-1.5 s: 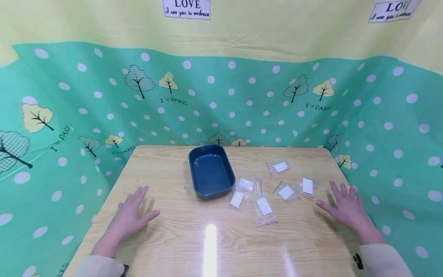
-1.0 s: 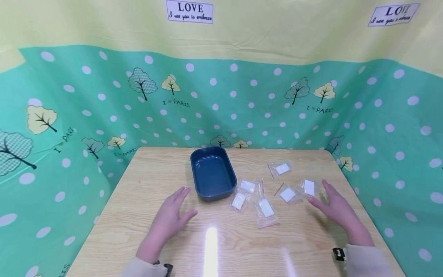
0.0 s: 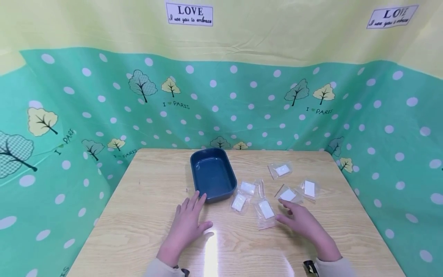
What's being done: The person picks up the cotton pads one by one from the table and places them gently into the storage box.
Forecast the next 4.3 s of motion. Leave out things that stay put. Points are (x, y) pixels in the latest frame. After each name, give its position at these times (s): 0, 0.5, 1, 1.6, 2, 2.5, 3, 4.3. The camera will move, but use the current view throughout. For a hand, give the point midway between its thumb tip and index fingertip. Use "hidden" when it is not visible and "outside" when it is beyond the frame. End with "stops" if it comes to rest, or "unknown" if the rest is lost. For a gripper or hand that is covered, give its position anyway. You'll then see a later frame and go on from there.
cotton pad in clear bag: (266, 210) (266, 210) (265, 210) (265, 210) (264, 211) (265, 211) (267, 207) (238, 174)
right hand: (277, 210) (266, 215) (265, 220) (267, 221) (267, 221) (268, 221) (270, 216) (238, 179)

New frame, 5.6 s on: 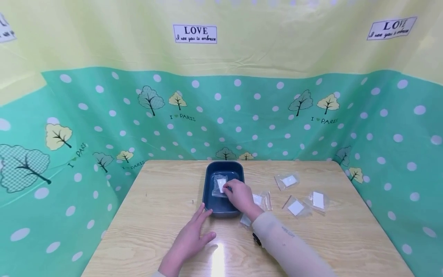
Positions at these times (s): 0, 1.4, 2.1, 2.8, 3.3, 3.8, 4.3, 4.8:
cotton pad in clear bag: (221, 185) (221, 196) stops
cotton pad in clear bag: (245, 220) (245, 220) (245, 220) (245, 220) (246, 221) (247, 222) (254, 207) (238, 184)
right hand: (220, 190) (220, 191) (266, 194) (249, 220) (248, 223) (250, 224) (256, 211) (239, 189)

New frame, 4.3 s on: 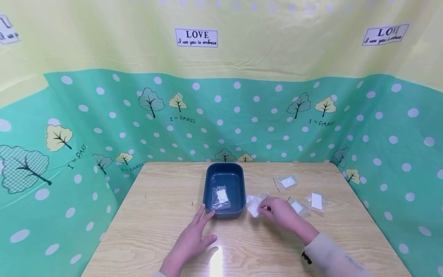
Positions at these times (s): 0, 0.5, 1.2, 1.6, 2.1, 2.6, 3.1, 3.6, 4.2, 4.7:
cotton pad in clear bag: (254, 208) (239, 184) (228, 187) (228, 190) (230, 203) stops
right hand: (256, 212) (239, 190) (229, 192) (229, 193) (230, 196) (236, 195) (256, 189) (252, 203) stops

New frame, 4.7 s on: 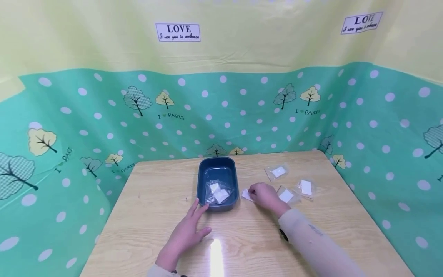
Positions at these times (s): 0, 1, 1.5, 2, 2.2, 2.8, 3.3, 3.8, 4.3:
cotton pad in clear bag: (247, 194) (227, 173) (221, 178) stops
cotton pad in clear bag: (286, 196) (286, 196) (286, 196) (286, 196) (286, 196) (283, 197) (282, 196) (282, 196) (263, 183)
right hand: (247, 195) (226, 174) (228, 180) (258, 183) (279, 188) (287, 204) (286, 205) (285, 205) (265, 187)

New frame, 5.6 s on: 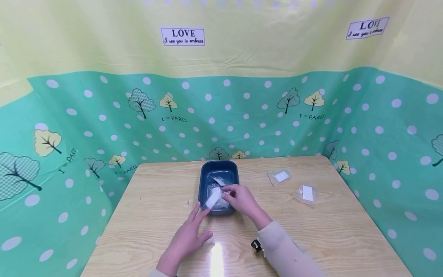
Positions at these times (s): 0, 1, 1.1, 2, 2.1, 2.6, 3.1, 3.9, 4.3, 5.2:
cotton pad in clear bag: (281, 176) (281, 176) (281, 176) (277, 179) (277, 180) (276, 179) (266, 172) (228, 173) (224, 182) (225, 182)
right hand: (219, 194) (247, 185) (258, 183) (282, 181) (281, 182) (281, 182) (269, 175) (230, 178) (231, 182) (303, 181)

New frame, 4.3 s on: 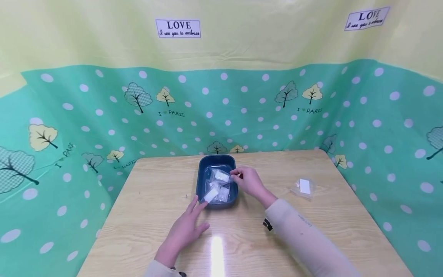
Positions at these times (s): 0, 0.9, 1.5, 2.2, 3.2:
cotton pad in clear bag: (305, 186) (305, 186) (304, 187) (300, 186) (264, 172)
right hand: (228, 176) (299, 175) (307, 187) (306, 192) (270, 176)

